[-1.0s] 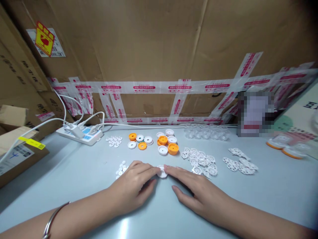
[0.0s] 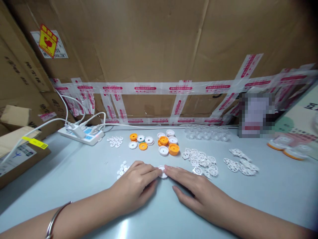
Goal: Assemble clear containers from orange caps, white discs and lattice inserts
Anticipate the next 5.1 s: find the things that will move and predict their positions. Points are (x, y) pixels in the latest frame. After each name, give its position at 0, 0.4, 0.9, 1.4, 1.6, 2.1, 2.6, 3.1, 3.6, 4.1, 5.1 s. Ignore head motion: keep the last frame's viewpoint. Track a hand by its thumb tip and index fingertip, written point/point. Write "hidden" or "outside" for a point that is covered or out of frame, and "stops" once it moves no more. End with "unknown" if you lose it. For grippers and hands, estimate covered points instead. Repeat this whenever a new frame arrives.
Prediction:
left hand: (154, 181)/(167, 173) (155, 182)/(166, 177) (156, 182)/(169, 176) (124, 161)/(129, 163) (126, 164)/(128, 165) (127, 162)/(130, 164) (128, 164)/(129, 164) (136, 166)/(136, 166) (156, 178)/(160, 182) (154, 178)/(161, 179) (147, 182)/(158, 185)
right hand: (176, 189)/(160, 172) (176, 189)/(160, 174) (175, 189)/(159, 174) (177, 189)/(159, 178) (178, 191)/(160, 180) (179, 192)/(160, 181) (179, 191)/(161, 181) (179, 194)/(159, 184) (180, 197)/(157, 187) stops

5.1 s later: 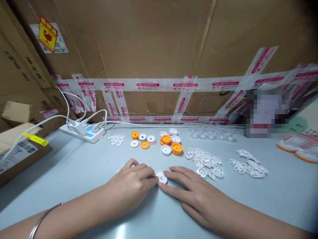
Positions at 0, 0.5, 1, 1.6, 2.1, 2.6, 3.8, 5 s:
white round disc: (161, 177) (161, 177) (161, 177) (161, 177) (164, 183) (167, 191) (167, 192) (189, 170)
left hand: (149, 182)/(161, 185) (135, 180)/(138, 178) (135, 175)/(139, 181) (171, 209)/(177, 213) (164, 190)/(167, 179) (168, 201)/(170, 188) (169, 205)/(167, 188) (170, 142)/(171, 133)
right hand: (184, 198)/(159, 187) (183, 198)/(160, 187) (187, 196)/(167, 192) (182, 212)/(171, 208) (178, 186)/(171, 189) (182, 194)/(172, 197) (176, 203)/(168, 188) (192, 178)/(185, 159)

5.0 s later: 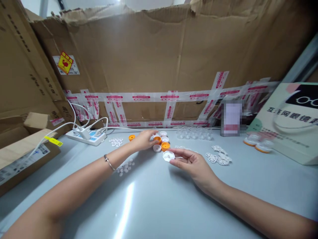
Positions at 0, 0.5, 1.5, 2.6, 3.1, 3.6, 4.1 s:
white round disc: (168, 156) (169, 159) (170, 163) (170, 169) (170, 171) (170, 172) hidden
orange cap: (158, 139) (160, 148) (165, 161) (166, 168) stops
left hand: (159, 140)/(160, 134) (159, 148)/(163, 137) (162, 165)/(170, 154) (158, 168)/(173, 166) (161, 170)/(173, 169) (164, 174)/(172, 169) (166, 179)/(172, 168)
right hand: (169, 160)/(168, 150) (170, 164)/(167, 153) (169, 169)/(164, 158) (169, 175)/(167, 156) (170, 177)/(169, 161) (169, 179)/(168, 165) (164, 179)/(172, 164)

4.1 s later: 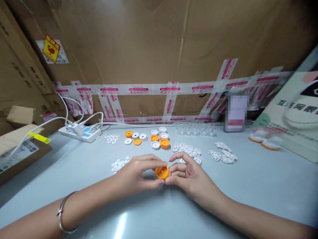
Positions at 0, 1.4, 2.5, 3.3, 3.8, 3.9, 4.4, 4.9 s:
orange cap: (162, 173) (149, 164) stops
white lattice frame: hidden (198, 136) (162, 159) (161, 158) (164, 161) (164, 162) (164, 166) (163, 168)
white lattice insert: hidden hidden hidden (204, 156) (174, 151) (174, 151) (166, 164) (164, 167)
left hand: (164, 181)/(171, 169) (156, 168)/(159, 150) (155, 162)/(157, 164) (154, 160)/(156, 162) (156, 164)/(158, 165) (157, 165)/(158, 167) (159, 169)/(158, 171) (158, 169)/(157, 172)
right hand: (162, 182)/(171, 163) (196, 134)/(196, 133) (193, 147)/(191, 146) (200, 156)/(204, 155) (177, 155)/(180, 154) (177, 155)/(180, 154) (169, 168)/(168, 160) (169, 172)/(164, 168)

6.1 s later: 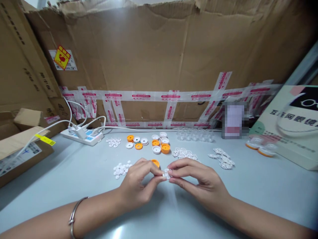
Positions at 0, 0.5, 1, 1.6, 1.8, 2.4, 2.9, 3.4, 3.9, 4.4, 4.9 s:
white lattice frame: (166, 175) (167, 175) (167, 170) (166, 167) (167, 168) (167, 168) (166, 168) (166, 166) (166, 166) (167, 171) (166, 172)
white lattice insert: (167, 174) (167, 174) (168, 169) (167, 167) (167, 169) (167, 168) (167, 168) (166, 166) (166, 166) hidden hidden
white lattice insert: hidden hidden hidden hidden hidden (188, 150) (188, 150) (187, 152) (175, 163) (168, 170) (166, 171)
left hand: (162, 176)/(162, 180) (162, 175)/(161, 181) (162, 172)/(165, 170) (158, 169)/(161, 171) (159, 171)/(162, 173) (159, 170)/(162, 172) (159, 170)/(161, 172) (158, 168)/(161, 170) (160, 169)/(160, 169) (163, 174)/(163, 174) (162, 173)/(163, 174)
right hand: (172, 179)/(169, 178) (180, 182)/(164, 177) (171, 171)/(164, 165) (191, 139)/(192, 143) (183, 147)/(182, 148) (186, 149)/(187, 149) (184, 146)/(184, 145) (183, 147)/(183, 147) (175, 166)/(174, 159) (172, 174)/(169, 168) (173, 175)/(167, 175)

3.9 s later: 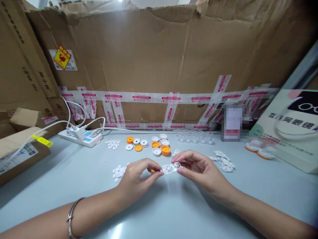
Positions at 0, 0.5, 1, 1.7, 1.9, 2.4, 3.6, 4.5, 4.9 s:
orange cap: (153, 170) (153, 170) (153, 170) (153, 170) (153, 170) (153, 170) (161, 176) stops
white lattice frame: (167, 169) (168, 174) (167, 175) (168, 176) (168, 176) (170, 171) (161, 170) stops
white lattice insert: (176, 166) (170, 173) (168, 174) (168, 176) (169, 176) (171, 170) (161, 169) stops
left hand: (161, 172)/(161, 172) (164, 177)/(164, 177) (163, 176)/(165, 177) (164, 177)/(164, 180) (165, 179)/(165, 181) (166, 176)/(164, 179) (165, 182)/(164, 172) (163, 182)/(163, 173) (159, 180)/(162, 173)
right hand: (177, 168)/(176, 162) (173, 177)/(171, 171) (174, 179)/(168, 178) (181, 186)/(167, 182) (180, 187)/(168, 182) (171, 172)/(172, 166) (164, 172)/(156, 169) (164, 172)/(158, 160) (210, 135)/(217, 132)

